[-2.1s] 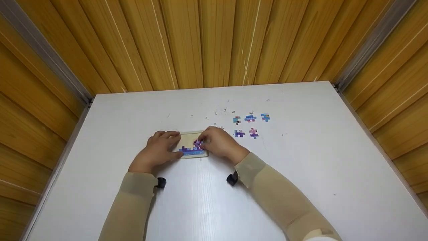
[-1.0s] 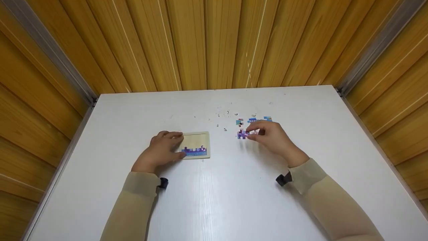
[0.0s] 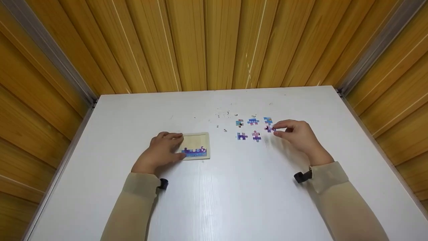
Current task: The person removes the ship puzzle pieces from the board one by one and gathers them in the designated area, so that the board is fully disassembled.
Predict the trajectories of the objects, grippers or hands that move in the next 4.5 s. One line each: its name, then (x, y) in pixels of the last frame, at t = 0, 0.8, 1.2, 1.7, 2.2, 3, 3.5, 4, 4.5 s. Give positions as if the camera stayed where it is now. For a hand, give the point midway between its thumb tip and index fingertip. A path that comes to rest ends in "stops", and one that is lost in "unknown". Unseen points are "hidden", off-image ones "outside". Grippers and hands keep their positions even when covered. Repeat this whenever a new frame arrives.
purple and pink puzzle piece: (270, 129) (272, 134) stops
right hand: (277, 133) (279, 137) (280, 139) (281, 140) (281, 140) (281, 140) (276, 137) (247, 130) (214, 126)

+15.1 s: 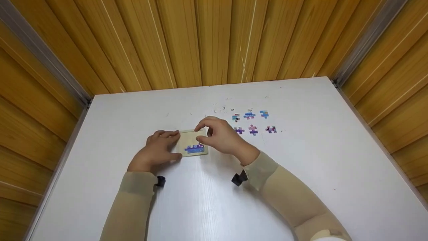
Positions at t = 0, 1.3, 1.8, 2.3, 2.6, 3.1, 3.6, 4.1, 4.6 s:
right hand: (199, 138) (195, 142) (196, 148) stops

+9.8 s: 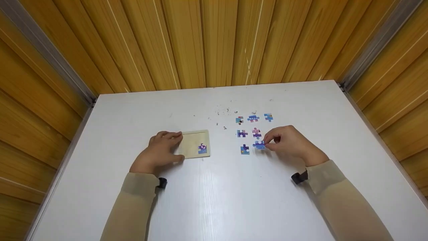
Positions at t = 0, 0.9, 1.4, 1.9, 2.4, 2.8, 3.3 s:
right hand: (269, 148) (271, 150) (271, 151) (271, 151) (271, 151) (271, 150) (261, 142)

